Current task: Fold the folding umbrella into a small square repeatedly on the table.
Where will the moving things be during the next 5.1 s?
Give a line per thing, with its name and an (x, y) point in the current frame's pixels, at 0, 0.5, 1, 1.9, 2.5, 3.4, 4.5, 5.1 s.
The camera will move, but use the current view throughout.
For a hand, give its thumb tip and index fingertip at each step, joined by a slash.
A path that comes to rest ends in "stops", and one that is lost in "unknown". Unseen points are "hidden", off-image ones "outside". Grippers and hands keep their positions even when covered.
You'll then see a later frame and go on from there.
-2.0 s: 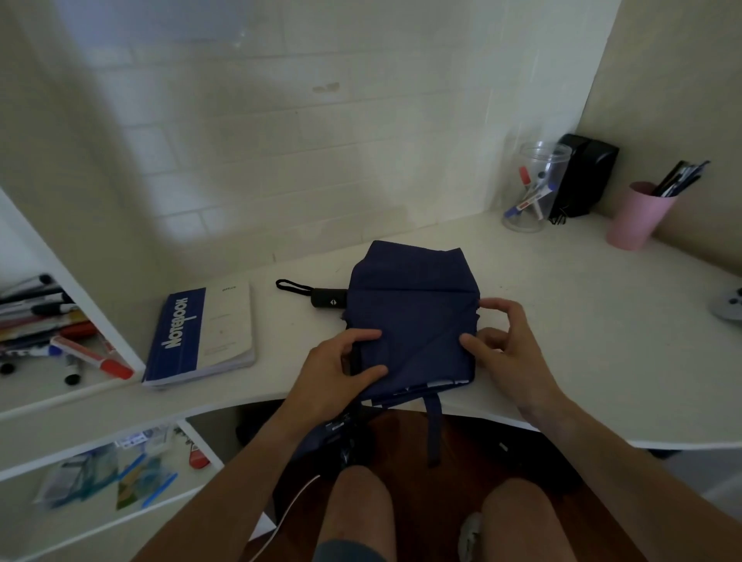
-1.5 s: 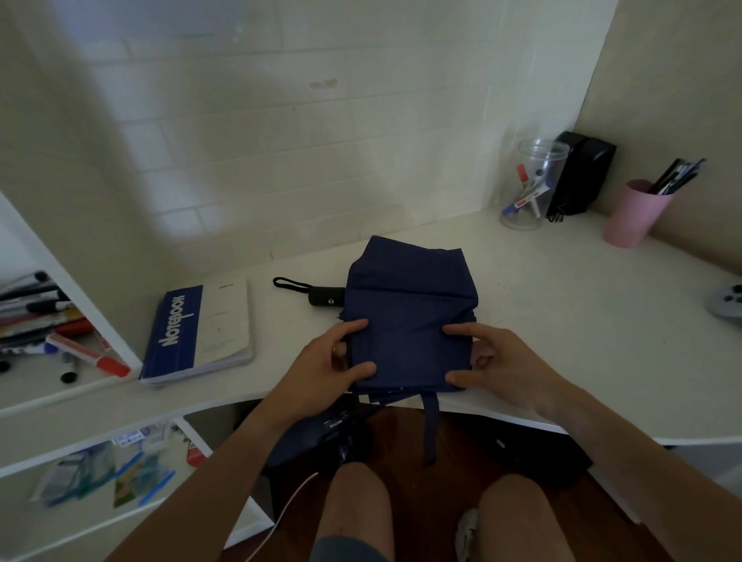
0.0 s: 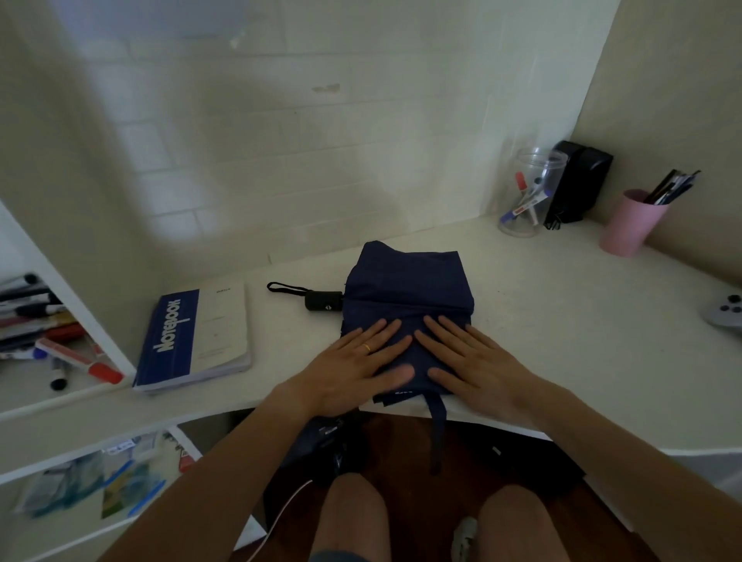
left hand: (404, 372)/(409, 332) (376, 363)/(386, 321) (375, 358)/(384, 320) (384, 339)/(378, 341) (378, 335)/(378, 356) (370, 355)/(356, 375) (399, 367)/(398, 319) (385, 371)/(382, 320)
right hand: (430, 370)/(418, 329) (451, 251)/(464, 257) (456, 305)/(456, 286) (459, 367)/(458, 349) (478, 312)/(474, 322) (460, 359)/(456, 322) (428, 360)/(423, 319) (452, 261)/(461, 275)

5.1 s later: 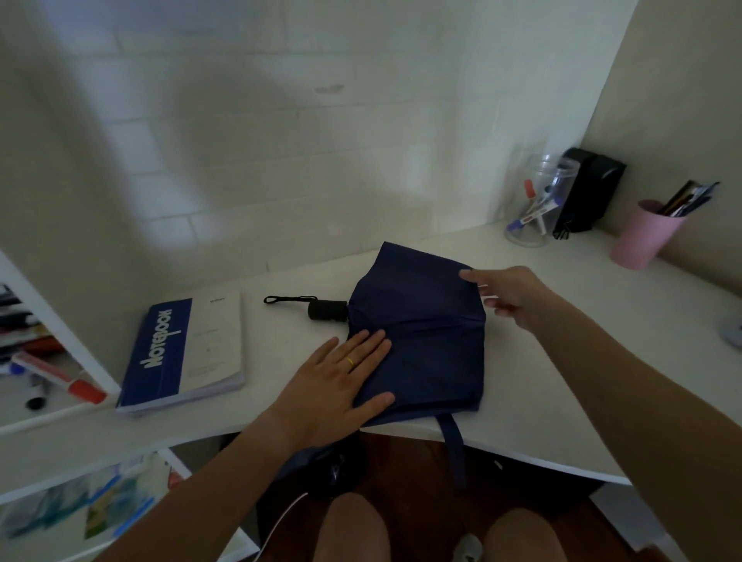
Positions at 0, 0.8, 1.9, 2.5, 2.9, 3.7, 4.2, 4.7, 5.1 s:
navy blue folding umbrella: (417, 326) (416, 342) (418, 348) (406, 348) (412, 344) (415, 360) (413, 366) (414, 371) (422, 361)
left hand: (389, 393)/(387, 337) (390, 395)/(371, 358) (377, 358)/(382, 337) (389, 388)/(374, 352) (402, 392)/(403, 344) (393, 411)/(391, 358) (392, 410)/(385, 367) (383, 363)/(394, 337) (403, 365)/(402, 338)
right hand: (460, 274)/(470, 288) (467, 349)/(471, 387) (460, 378)/(484, 372) (417, 400)/(410, 347) (422, 404)/(413, 349) (428, 321)/(432, 308) (433, 363)/(432, 333) (438, 375)/(437, 352) (455, 365)/(436, 330)

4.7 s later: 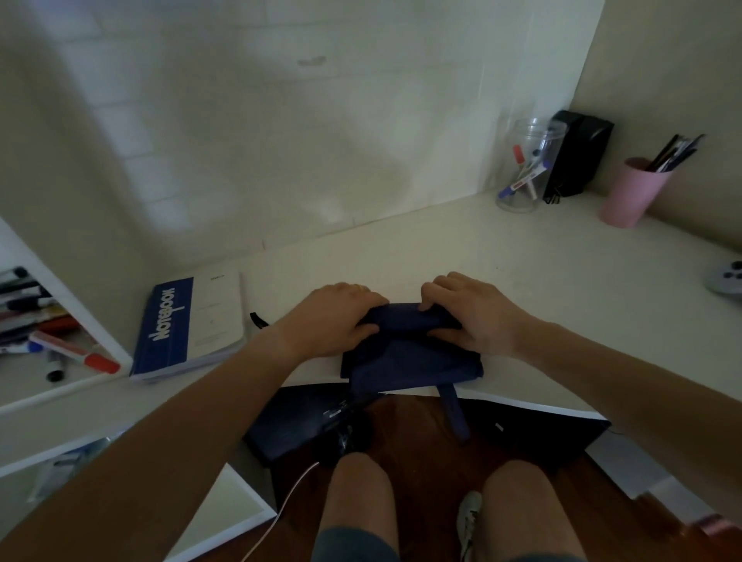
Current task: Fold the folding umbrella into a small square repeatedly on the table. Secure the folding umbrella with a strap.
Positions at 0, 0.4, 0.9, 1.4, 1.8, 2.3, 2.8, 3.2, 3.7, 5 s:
navy blue folding umbrella: (406, 330) (414, 321) (421, 317) (424, 329) (436, 323) (467, 330) (474, 335) (482, 318) (451, 209) (486, 211)
left hand: (377, 324)/(386, 301) (395, 325)/(394, 300) (403, 327)/(401, 302) (411, 340)/(412, 312) (432, 339)/(424, 311) (448, 342)/(457, 320) (447, 335)/(462, 330) (465, 326)/(471, 298) (494, 142)/(476, 163) (560, 96)/(526, 123)
right hand: (429, 333)/(427, 311) (445, 323)/(426, 292) (459, 318)/(443, 306) (465, 377)/(468, 342) (507, 424)/(488, 388) (510, 330)/(500, 325) (504, 329)/(494, 304) (510, 314)/(500, 303) (487, 217)/(531, 126) (562, 240)/(508, 281)

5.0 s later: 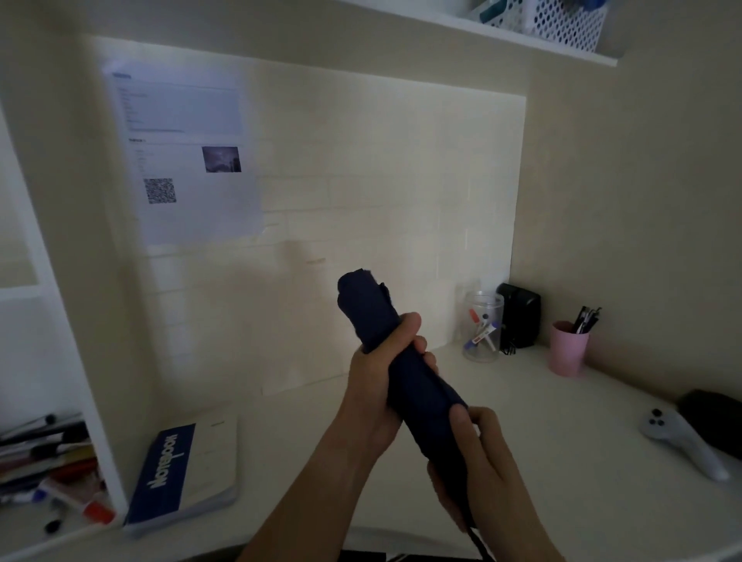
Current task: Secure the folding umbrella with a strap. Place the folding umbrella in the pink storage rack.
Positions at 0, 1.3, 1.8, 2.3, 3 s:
navy blue folding umbrella: (412, 382) (624, 460) outside outside outside
left hand: (437, 327)/(427, 334) (615, 530)/(562, 435) outside outside outside
right hand: (455, 402)/(437, 429) (683, 451)/(696, 400) unknown

